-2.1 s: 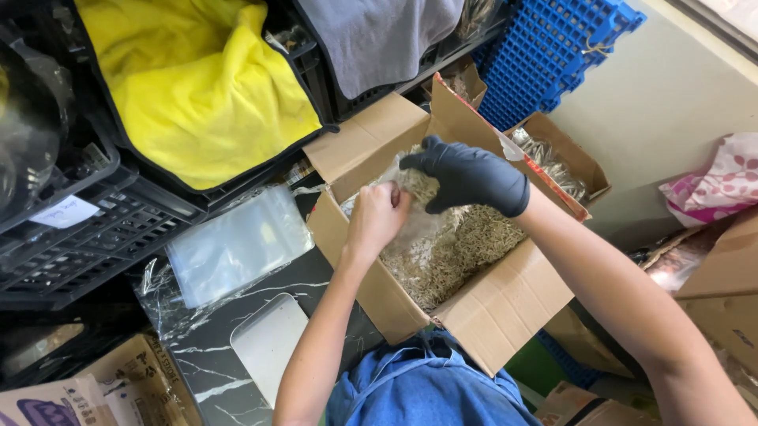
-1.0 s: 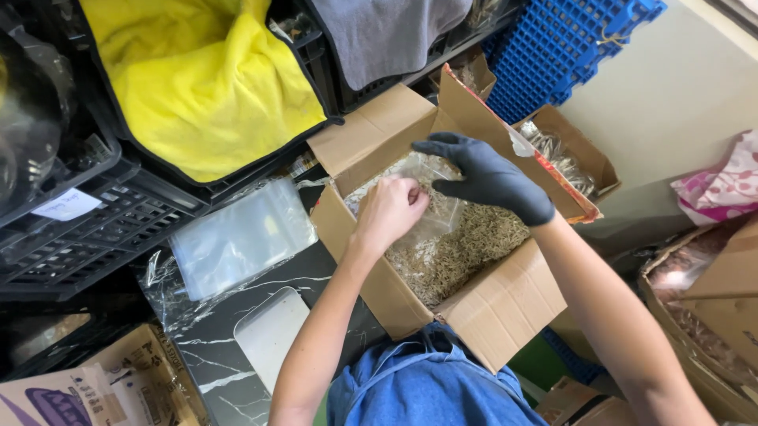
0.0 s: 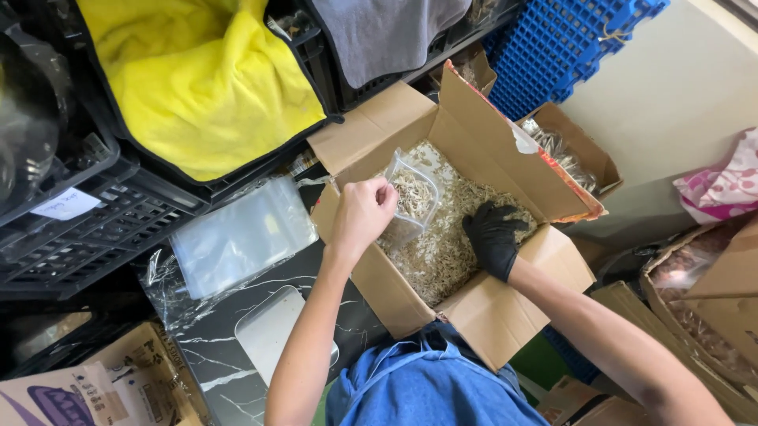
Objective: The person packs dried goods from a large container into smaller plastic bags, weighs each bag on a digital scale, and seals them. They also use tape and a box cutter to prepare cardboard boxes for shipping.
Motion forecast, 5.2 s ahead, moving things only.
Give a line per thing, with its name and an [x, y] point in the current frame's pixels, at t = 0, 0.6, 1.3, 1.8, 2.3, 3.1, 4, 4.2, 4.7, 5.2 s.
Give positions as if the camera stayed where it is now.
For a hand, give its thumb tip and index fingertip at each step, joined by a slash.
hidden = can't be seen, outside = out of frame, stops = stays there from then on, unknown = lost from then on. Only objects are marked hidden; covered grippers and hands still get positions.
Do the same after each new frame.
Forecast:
clear zip bag of dried fish: [410, 199] [409, 192] [433, 205] [440, 204] [431, 201] [429, 190] [420, 189] [415, 188] [428, 187] [420, 201]
left hand: [393, 189]/[384, 210] [394, 185]/[385, 206] [415, 200]/[415, 206] [427, 202]/[427, 204] [417, 198]/[409, 195] [442, 225]/[407, 148] [443, 220]/[407, 149] [444, 215]/[406, 146] [446, 227]/[413, 145] [409, 193]/[397, 214]
right hand: [469, 226]/[481, 204] [460, 210]/[462, 156] [439, 198]/[436, 147] [462, 186]/[443, 169] [440, 196]/[440, 146] [444, 195]/[441, 174] [432, 190]/[431, 182] [429, 190]/[425, 180] [444, 183]/[448, 159] [438, 184]/[437, 159]

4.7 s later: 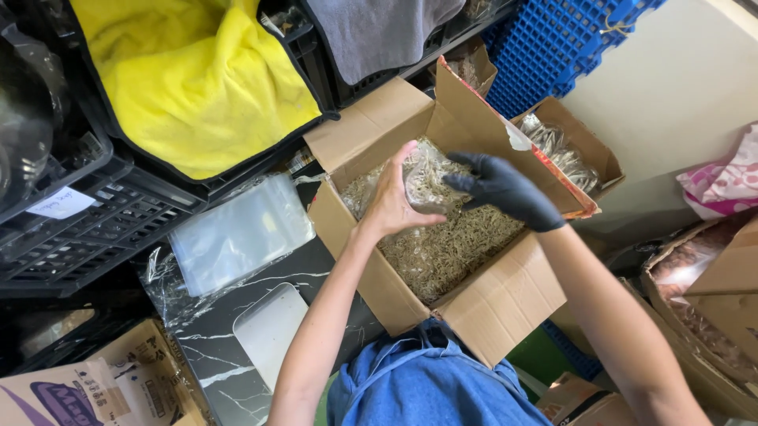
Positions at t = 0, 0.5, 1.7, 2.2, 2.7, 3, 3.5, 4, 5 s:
clear zip bag of dried fish: [426, 183] [418, 197] [404, 200] [417, 187] [416, 209] [418, 209] [434, 212] [437, 180] [413, 199]
left hand: [444, 224]/[411, 142] [407, 190]/[395, 211] [387, 192]/[391, 220] [342, 257]/[345, 262] [329, 304]/[332, 308] [367, 312]/[366, 313] [348, 283]/[343, 287] [400, 208]/[418, 208] [419, 203]/[424, 202]
right hand: [442, 179]/[446, 155] [436, 180]/[436, 155] [402, 195]/[398, 198] [422, 186]/[435, 182] [421, 206]/[453, 213] [425, 207]/[459, 212] [449, 205]/[450, 199] [485, 187]/[475, 179] [437, 227]/[442, 227]

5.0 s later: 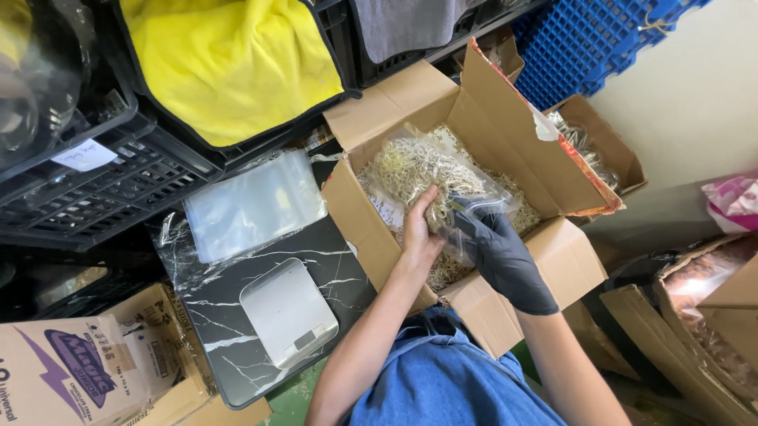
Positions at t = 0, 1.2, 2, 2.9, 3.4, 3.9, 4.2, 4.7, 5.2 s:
clear zip bag of dried fish: [431, 181] [276, 253] [278, 310] [251, 290] [236, 299] [240, 304] [240, 303] [256, 305] [249, 328]
left hand: [436, 187]/[441, 187] [313, 284]/[247, 260] [305, 341]/[235, 325] [286, 321]/[236, 305] [271, 329]/[226, 320] [274, 329]/[233, 320] [278, 327]/[236, 318] [296, 327]/[251, 321] [282, 350]/[206, 334]
right hand: [455, 209]/[460, 210] [277, 287]/[288, 279] [262, 319]/[273, 309] [230, 337]/[231, 334] [223, 342]/[223, 339] [226, 337]/[232, 334] [227, 339]/[234, 337] [252, 346]/[261, 337] [223, 339]/[212, 347]

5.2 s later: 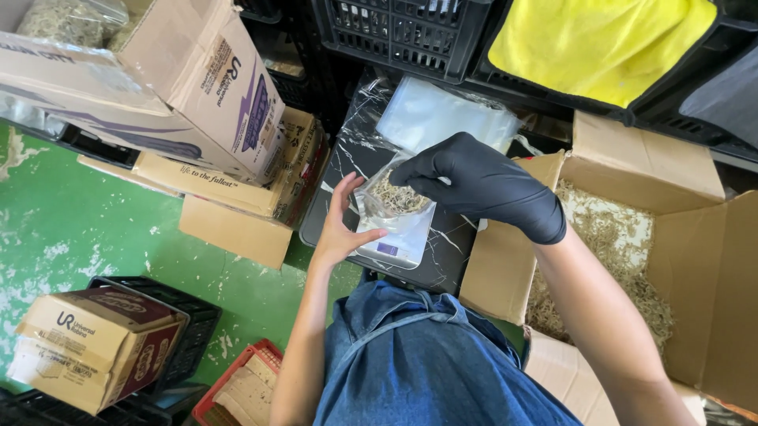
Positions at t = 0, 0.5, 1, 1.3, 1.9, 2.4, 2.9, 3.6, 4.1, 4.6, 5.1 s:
left hand: [389, 235]/[354, 173] [382, 236]/[345, 177] [376, 222]/[332, 187] [519, 257]/[526, 239] [532, 278]/[535, 235] [536, 280]/[531, 237] [534, 283]/[525, 237] [457, 203]/[489, 207] [427, 211]/[461, 212] [453, 225]/[483, 228] [515, 236]/[534, 239]
right hand: [412, 183]/[397, 181] [411, 178]/[396, 176] [456, 162]/[445, 153] [600, 178]/[602, 164] [531, 204]/[552, 176] [525, 202]/[527, 190] [587, 242]/[592, 229] [455, 190]/[446, 172] [403, 198]/[387, 195] [453, 166]/[451, 149] [527, 266]/[534, 244]

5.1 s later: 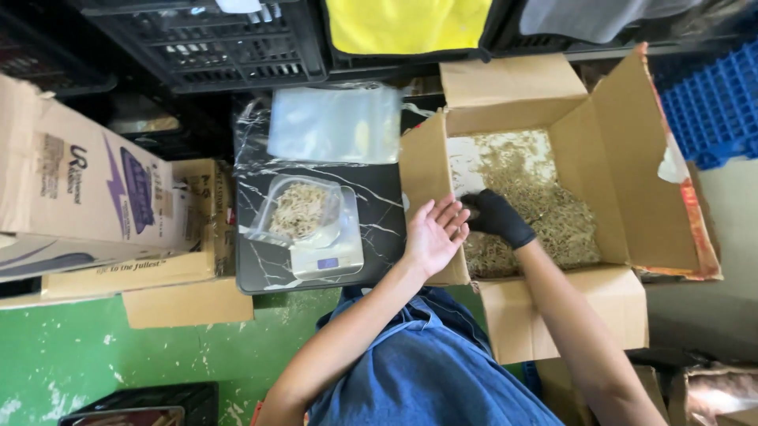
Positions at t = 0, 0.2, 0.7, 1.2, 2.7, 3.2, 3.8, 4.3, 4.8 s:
clear zip bag of dried fish: [298, 212] [298, 212] [298, 212] [298, 222] [298, 283] [301, 347] outside outside outside
left hand: [435, 200]/[453, 196] [438, 205]/[455, 201] [343, 277]/[330, 247] [323, 259]/[279, 211] [251, 280]/[258, 277] [270, 348]/[277, 348] outside outside outside
right hand: [463, 220]/[462, 196] [469, 206]/[464, 199] [389, 187]/[380, 174] [312, 241]/[310, 225] [292, 233]/[295, 230] [298, 310]/[293, 305] outside outside outside

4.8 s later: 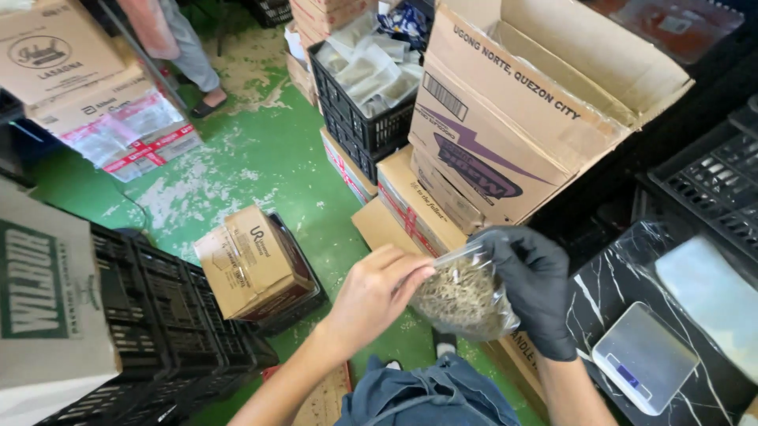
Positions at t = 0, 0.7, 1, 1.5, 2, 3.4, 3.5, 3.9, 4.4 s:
clear zip bag of dried fish: [462, 296] [502, 164] [515, 139] [516, 144] [509, 133] [457, 158] [455, 161] [445, 175] [424, 196]
left hand: [429, 274]/[431, 265] [501, 159]/[456, 109] [533, 172]/[469, 111] [532, 174]/[480, 114] [529, 165]/[478, 106] [410, 143]/[411, 145] [410, 143]/[410, 147] [423, 158]/[420, 157] [400, 176]/[403, 178]
right hand: [487, 241]/[483, 240] [560, 119]/[553, 122] [584, 90]/[573, 93] [551, 136]/[540, 87] [540, 135]/[526, 100] [458, 118]/[455, 113] [460, 117]/[454, 111] [441, 144]/[429, 140] [414, 174]/[409, 167]

